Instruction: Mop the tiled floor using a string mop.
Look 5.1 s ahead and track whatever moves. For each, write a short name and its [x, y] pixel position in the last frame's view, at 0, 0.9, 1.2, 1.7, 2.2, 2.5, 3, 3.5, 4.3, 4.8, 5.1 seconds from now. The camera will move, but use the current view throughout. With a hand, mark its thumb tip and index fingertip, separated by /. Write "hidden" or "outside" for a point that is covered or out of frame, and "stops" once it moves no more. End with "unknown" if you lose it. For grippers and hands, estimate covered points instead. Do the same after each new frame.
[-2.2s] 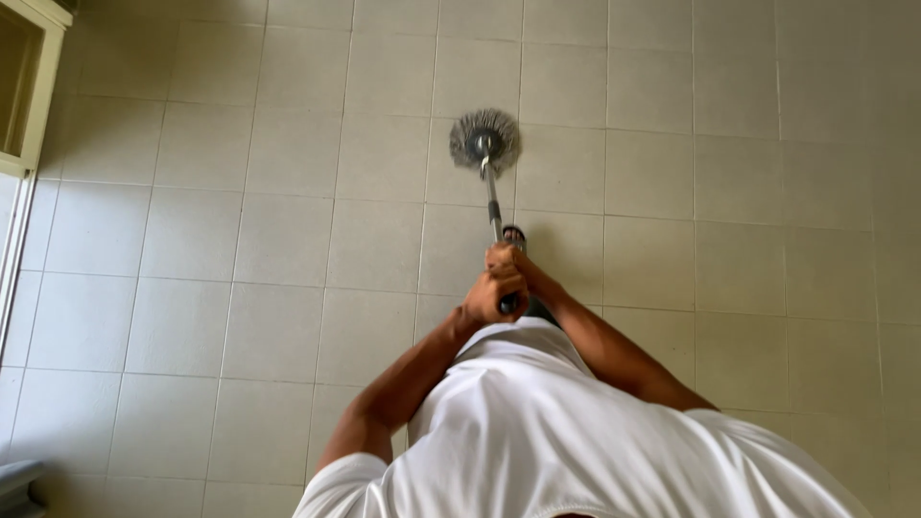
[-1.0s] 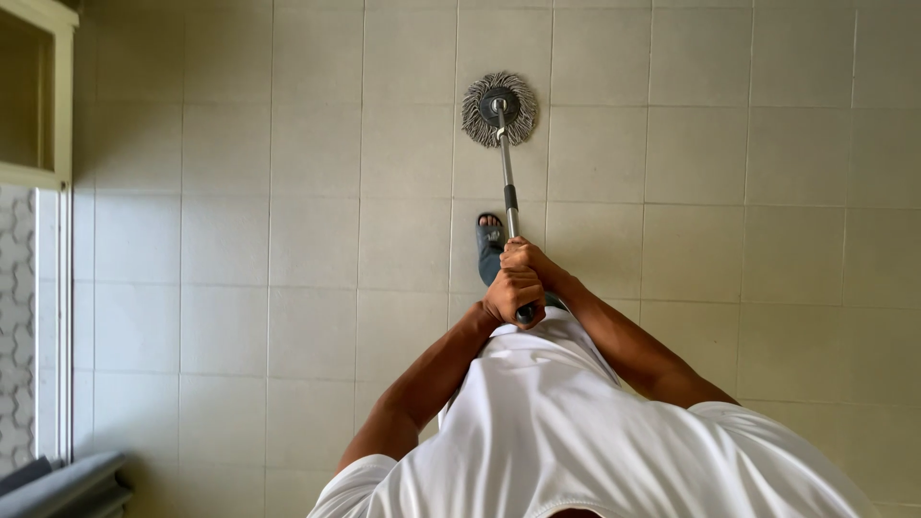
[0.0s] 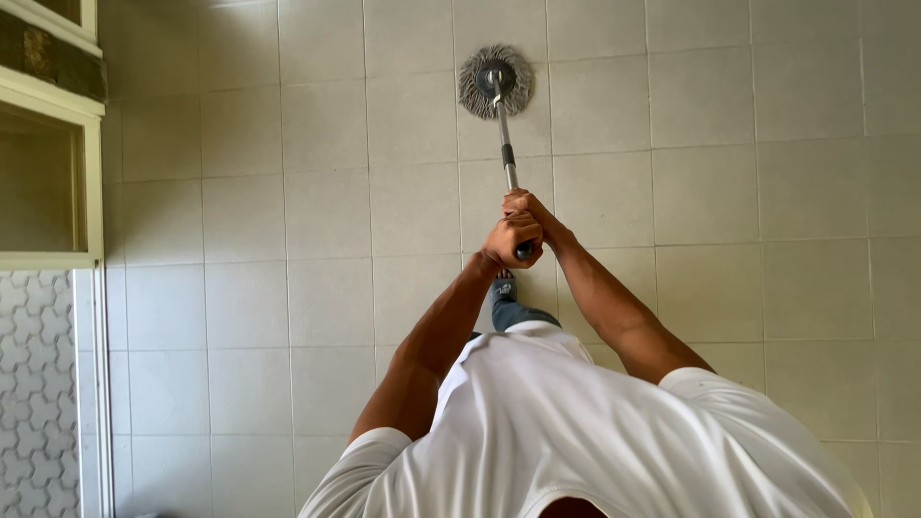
grey string mop with metal handle: [505, 141] [488, 217] [468, 242] [460, 256] [475, 202] [474, 175] [479, 163] [487, 197] [502, 236] [498, 259] [503, 244]
left hand: [545, 251]/[535, 248] [519, 338]/[510, 328] [511, 368]/[500, 363] [506, 366]/[495, 367] [518, 319]/[508, 306] [510, 278]/[501, 274] [512, 258]/[504, 257] [517, 309]/[510, 308] [535, 368]/[527, 359] [547, 392]/[537, 379] [555, 384]/[543, 374]
right hand: [500, 214]/[512, 222] [477, 286]/[491, 288] [466, 311]/[480, 313] [458, 322]/[474, 330] [472, 268]/[486, 274] [466, 233]/[480, 240] [474, 213]/[488, 220] [478, 272]/[490, 275] [493, 294]/[504, 299] [497, 317]/[515, 325] [509, 303]/[524, 307]

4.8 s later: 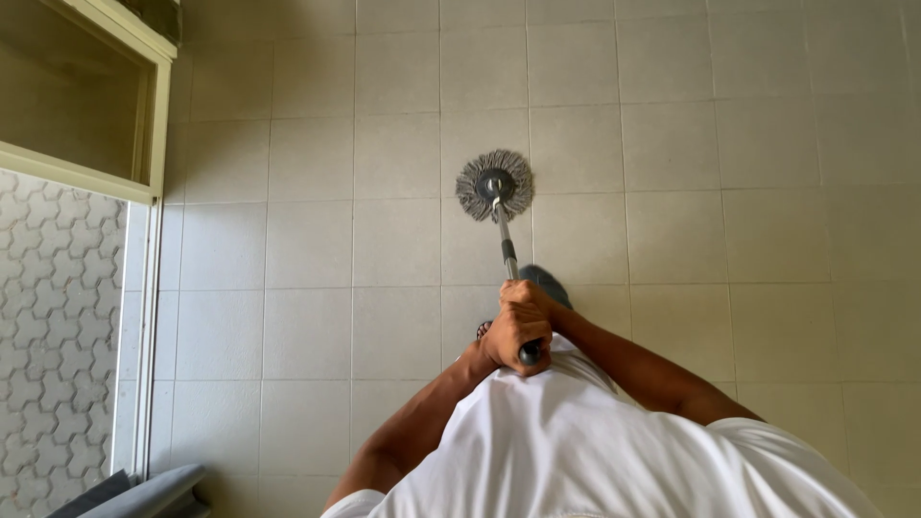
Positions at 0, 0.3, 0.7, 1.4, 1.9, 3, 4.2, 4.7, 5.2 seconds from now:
grey string mop with metal handle: [505, 239] [508, 235] [492, 201] [475, 163] [483, 162] [478, 253] [467, 140] [474, 111] [473, 126]
left hand: [553, 358]/[543, 348] [559, 358]/[546, 350] [535, 323]/[529, 309] [503, 258]/[494, 254] [511, 273]/[502, 267] [525, 362]/[516, 360] [513, 235]/[505, 230] [508, 188]/[502, 186] [504, 216]/[498, 214]
right hand: [499, 305]/[516, 313] [508, 302]/[522, 307] [493, 267]/[504, 274] [466, 221]/[482, 225] [472, 241]/[485, 243] [472, 320]/[492, 323] [467, 201]/[482, 210] [469, 170]/[483, 172] [467, 191]/[477, 194]

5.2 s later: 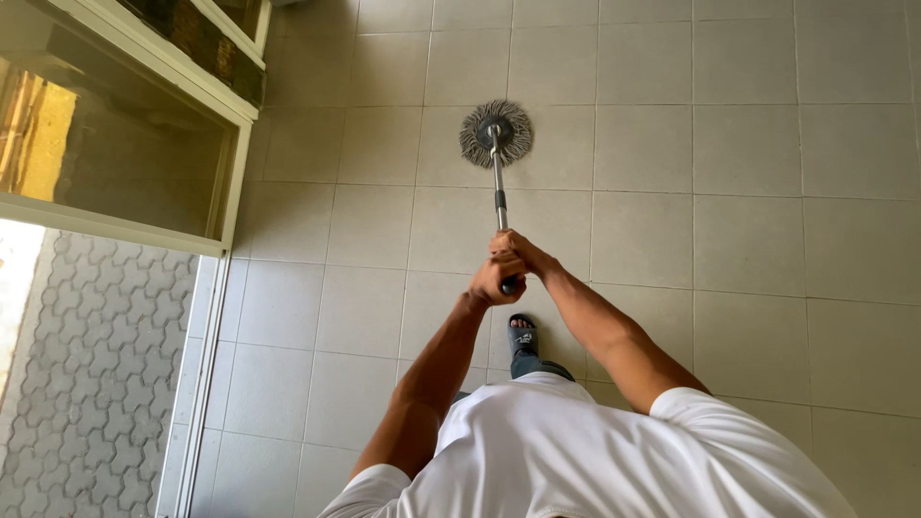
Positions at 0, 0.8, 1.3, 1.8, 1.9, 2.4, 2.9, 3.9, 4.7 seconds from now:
grey string mop with metal handle: [499, 189] [451, 284] [383, 318] [382, 277] [390, 265] [472, 221] [494, 204] [456, 239] [349, 319]
left hand: [524, 283]/[519, 281] [486, 393]/[475, 385] [391, 431]/[379, 431] [390, 365]/[383, 364] [402, 357]/[395, 356] [497, 322]/[489, 323] [521, 307]/[511, 303] [472, 350]/[465, 341] [354, 443]/[347, 433]
right hand: [491, 247]/[501, 252] [450, 345]/[467, 347] [387, 382]/[407, 382] [386, 314]/[402, 325] [390, 311]/[408, 321] [463, 288]/[479, 292] [486, 273]/[499, 277] [445, 305]/[459, 310] [356, 375]/[372, 380]

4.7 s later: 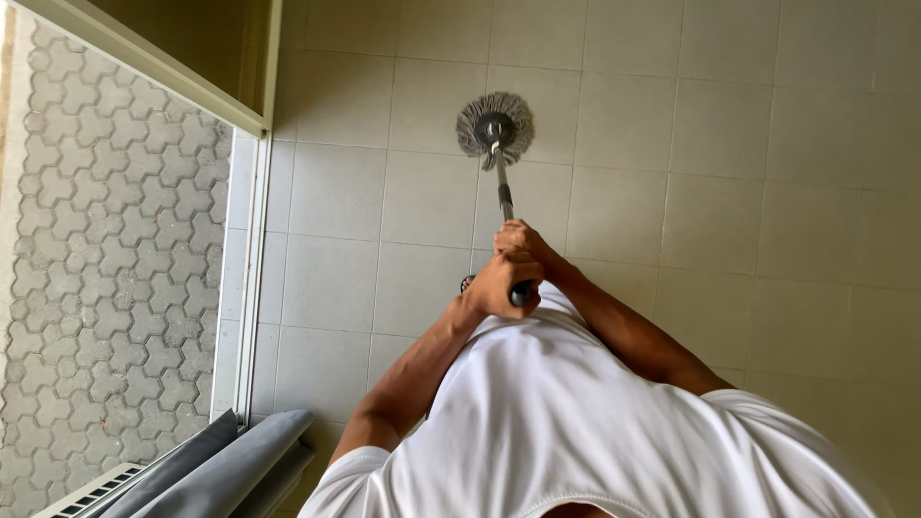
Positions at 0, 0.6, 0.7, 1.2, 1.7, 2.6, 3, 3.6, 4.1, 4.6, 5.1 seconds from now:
grey string mop with metal handle: [502, 184] [498, 165] [503, 150] [545, 60] [577, 21] [557, 85] [552, 115] [542, 135] [517, 109] [553, 26] outside
left hand: [539, 300]/[528, 292] [533, 275]/[521, 274] [539, 257]/[527, 255] [572, 180]/[564, 170] [602, 131]/[595, 131] [585, 200]/[577, 191] [589, 227]/[578, 219] [597, 242]/[585, 241] [565, 228]/[556, 224] [605, 133]/[595, 131] [634, 70]/[628, 65]
right hand: [490, 252]/[505, 257] [483, 240]/[502, 251] [490, 218]/[507, 232] [523, 145]/[541, 151] [547, 114]/[567, 116] [539, 164]/[556, 168] [533, 186]/[549, 192] [535, 207]/[549, 218] [509, 198]/[528, 205] [542, 112]/[560, 120] [574, 59]/[588, 66]

